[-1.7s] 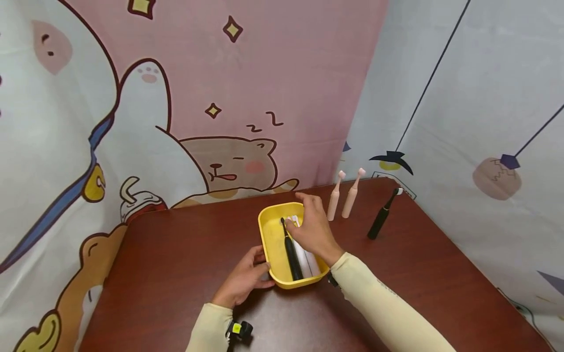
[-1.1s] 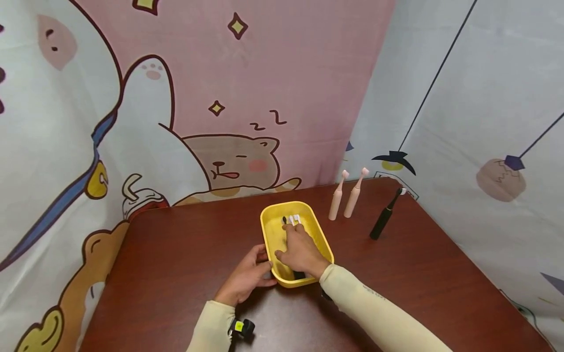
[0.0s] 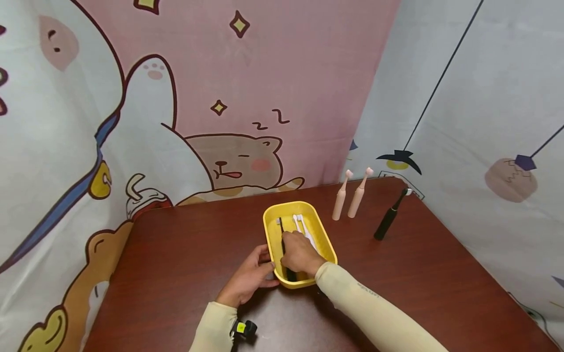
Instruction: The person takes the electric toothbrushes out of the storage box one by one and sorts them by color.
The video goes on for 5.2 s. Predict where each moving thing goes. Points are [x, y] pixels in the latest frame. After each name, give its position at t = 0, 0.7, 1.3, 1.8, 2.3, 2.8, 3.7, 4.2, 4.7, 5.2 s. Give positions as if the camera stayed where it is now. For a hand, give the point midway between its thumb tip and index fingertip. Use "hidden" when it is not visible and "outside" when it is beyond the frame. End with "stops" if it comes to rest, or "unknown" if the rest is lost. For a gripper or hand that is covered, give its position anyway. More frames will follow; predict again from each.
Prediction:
black electric toothbrush: [286, 254] [297, 236] [326, 206] [348, 205] [359, 210] [363, 215] stops
right hand: [291, 253] [301, 229] [332, 205] [355, 203] [367, 209] [371, 215] [368, 219] stops

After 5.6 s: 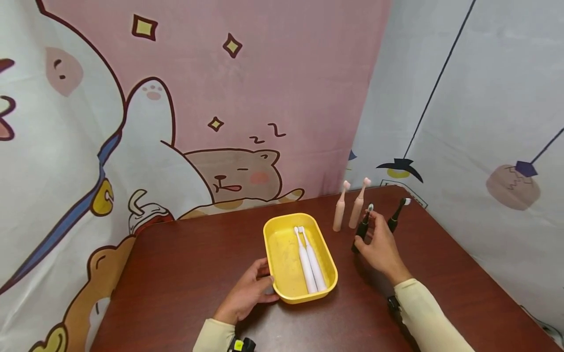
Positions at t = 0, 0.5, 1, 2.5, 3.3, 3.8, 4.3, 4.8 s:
white electric toothbrush: [305, 263] [305, 263] [305, 263] [305, 263] [295, 266] [294, 267] [295, 264] [298, 252]
right hand: [369, 226] [376, 221] [379, 213] [297, 248] [299, 264] [297, 266] [296, 259] [300, 243]

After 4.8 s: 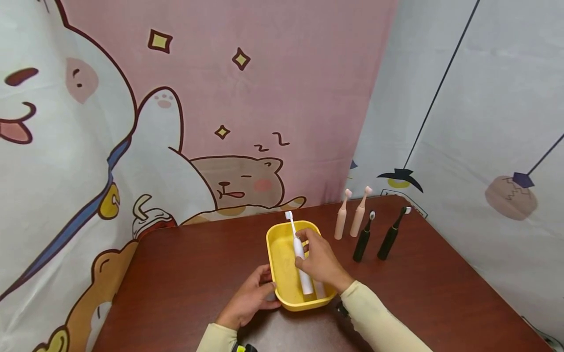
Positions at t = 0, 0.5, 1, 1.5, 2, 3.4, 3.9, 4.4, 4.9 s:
white electric toothbrush: [300, 257] [306, 241] [339, 239] [376, 247] [400, 251] [403, 258] stops
right hand: [303, 249] [312, 235] [347, 234] [385, 242] [407, 246] [409, 254] [407, 255] [407, 256] [420, 246]

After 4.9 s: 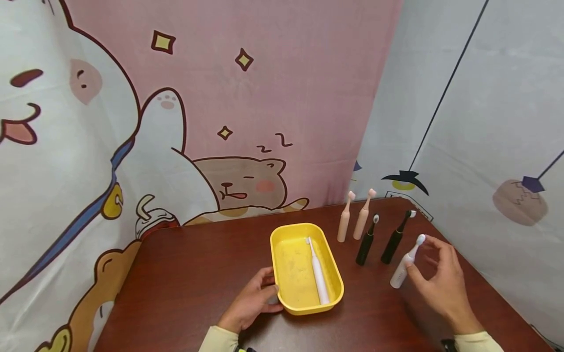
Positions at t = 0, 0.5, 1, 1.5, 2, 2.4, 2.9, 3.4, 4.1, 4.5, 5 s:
white electric toothbrush: [318, 273] [318, 273] [318, 273] [318, 273] [317, 272] [317, 272] [313, 273] [313, 273] [312, 266] [316, 255] [343, 242]
right hand: [425, 250] [426, 239] [344, 238] [308, 259] [309, 263] [309, 268] [314, 269] [314, 270] [312, 257] [317, 242] [346, 232]

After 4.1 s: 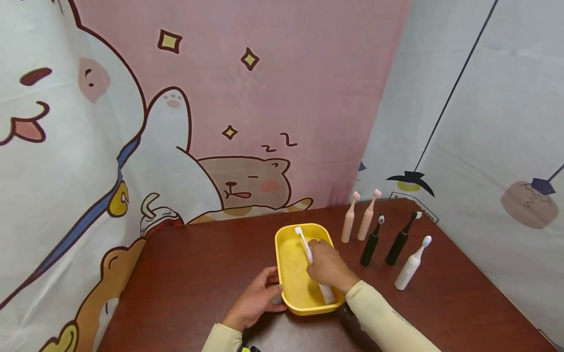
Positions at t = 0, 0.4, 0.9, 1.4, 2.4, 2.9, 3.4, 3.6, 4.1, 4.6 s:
white electric toothbrush: [316, 267] [320, 255] [347, 243] [363, 245] [382, 258] [381, 264] stops
right hand: [316, 257] [321, 242] [351, 233] [370, 241] [391, 255] [390, 260] [386, 263] [386, 263] [386, 264] [389, 258]

